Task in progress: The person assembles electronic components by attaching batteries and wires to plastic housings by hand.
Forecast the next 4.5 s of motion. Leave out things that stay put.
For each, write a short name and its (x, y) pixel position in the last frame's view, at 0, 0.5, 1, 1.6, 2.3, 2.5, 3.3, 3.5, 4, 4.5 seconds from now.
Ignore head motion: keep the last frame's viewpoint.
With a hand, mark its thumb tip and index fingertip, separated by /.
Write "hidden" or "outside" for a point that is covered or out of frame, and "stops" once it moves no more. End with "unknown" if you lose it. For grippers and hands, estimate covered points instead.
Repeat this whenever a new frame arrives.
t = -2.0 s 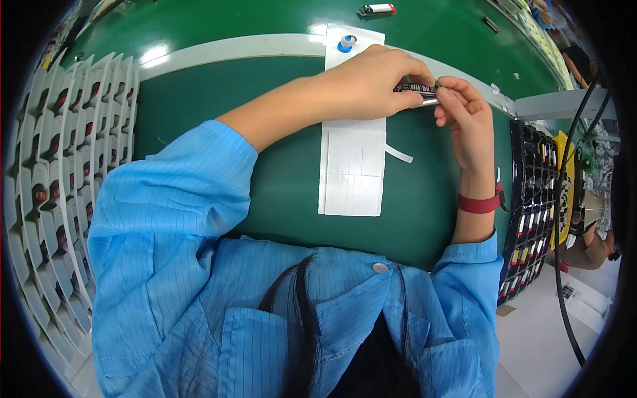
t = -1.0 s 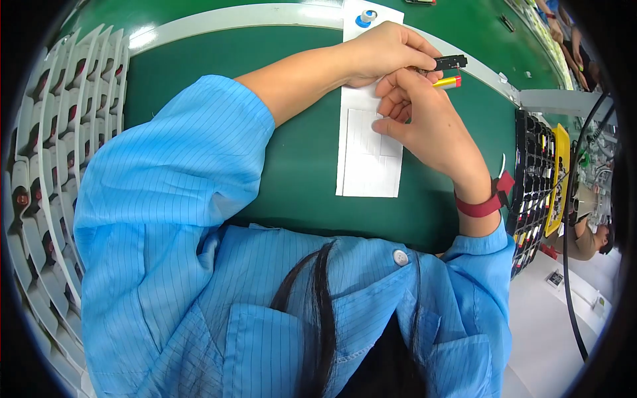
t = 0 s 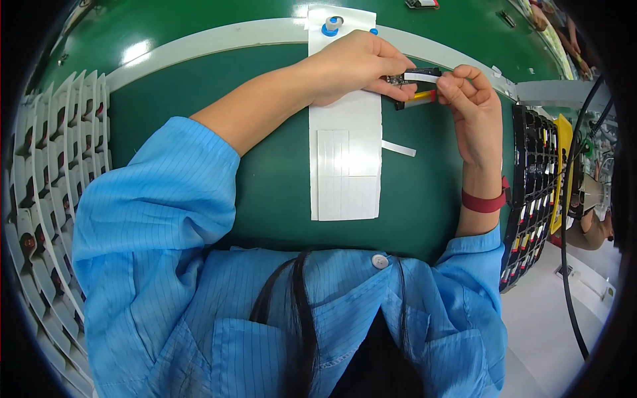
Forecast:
black circuit board with wired battery: (418, 85) (419, 85) (419, 86) (421, 96) (415, 95) (419, 84) (419, 85) (421, 82) (415, 61) (426, 87)
white adhesive tape strip: (422, 78) (423, 79) (423, 78) (424, 92) (424, 85) (429, 71) (426, 73) (429, 69) (448, 40) (499, 66)
right hand: (445, 81)/(452, 70) (445, 84)/(451, 74) (441, 82)/(451, 72) (450, 89)/(453, 73) (438, 88)/(447, 77) (446, 89)/(453, 76) (445, 71)/(463, 66) (442, 73)/(456, 67) (455, 68)/(444, 45) (455, 81)/(462, 61)

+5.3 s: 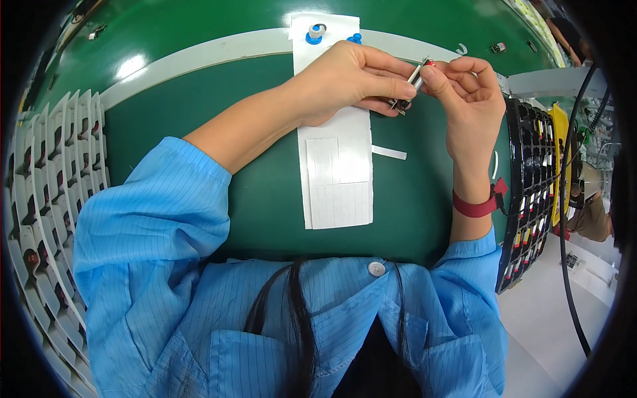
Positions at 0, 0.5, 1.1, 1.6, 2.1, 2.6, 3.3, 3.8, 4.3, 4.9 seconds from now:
black circuit board with wired battery: (412, 87) (411, 84) (352, 6) (392, 22) stops
black circuit board with wired battery: (97, 33) (97, 33) (97, 33) hidden hidden hidden (434, 81) (428, 85) (406, 40) (395, 78)
left hand: (412, 88)/(414, 75) (413, 110)/(415, 105) (348, 2)/outside (123, 14)/(120, 8) outside outside (405, 68)/(407, 64) (403, 78)/(416, 61) (387, 43)/(400, 42) (397, 60)/(403, 61)
right hand: (428, 71)/(447, 64) (430, 74)/(437, 60) (421, 69)/(415, 70) (414, 73)/(411, 77) (402, 69)/(402, 70) (406, 64)/(404, 67) (433, 75)/(431, 58) (442, 80)/(433, 58) (420, 84)/(427, 73) (344, 141)/(341, 122)

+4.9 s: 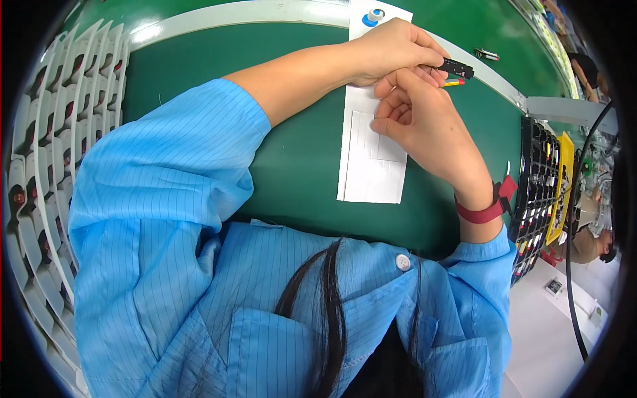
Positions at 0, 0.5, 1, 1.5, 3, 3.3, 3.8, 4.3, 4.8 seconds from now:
black circuit board with wired battery: (453, 72) (459, 74) (455, 69) (455, 72) (483, 87) (479, 82) (478, 81) (471, 86) (479, 53)
white adhesive tape strip: hidden (472, 82) (448, 69) (448, 71) (468, 81) (465, 78) (464, 75) (462, 80) (483, 30)
left hand: (442, 59)/(444, 61) (441, 57)/(443, 69) (436, 53)/(438, 66) (436, 56)/(437, 67) (455, 92)/(457, 89) (452, 89)/(455, 93) (451, 82)/(453, 89) (452, 85)/(448, 98) (450, 58)/(461, 72)
right hand: (384, 121)/(385, 102) (487, 100)/(498, 84) (465, 81)/(474, 73) (463, 79)/(474, 75) (469, 81)/(480, 72) (466, 82)/(480, 73) (468, 78)/(483, 73) (465, 81)/(476, 71) (476, 50)/(479, 37)

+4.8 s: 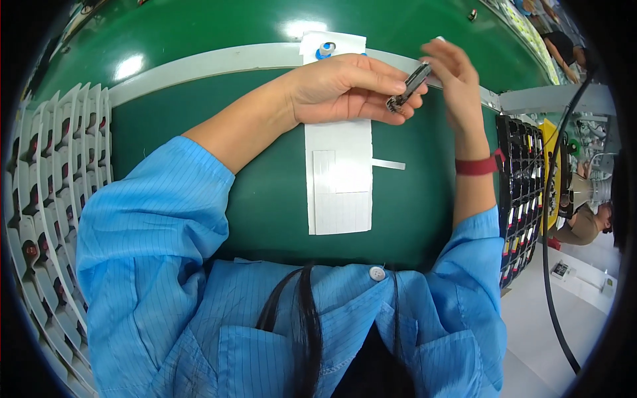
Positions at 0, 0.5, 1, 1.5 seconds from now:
black circuit board with wired battery: (409, 87) (411, 91) (416, 103) (414, 104)
white adhesive tape strip: (440, 40) (466, 46) stops
left hand: (403, 82)/(419, 91) (396, 84)/(412, 85) (407, 105)/(414, 94) (408, 110)/(415, 97)
right hand: (437, 61)/(441, 46) (437, 99)/(435, 71) (427, 97)/(441, 86) (424, 94)/(439, 87)

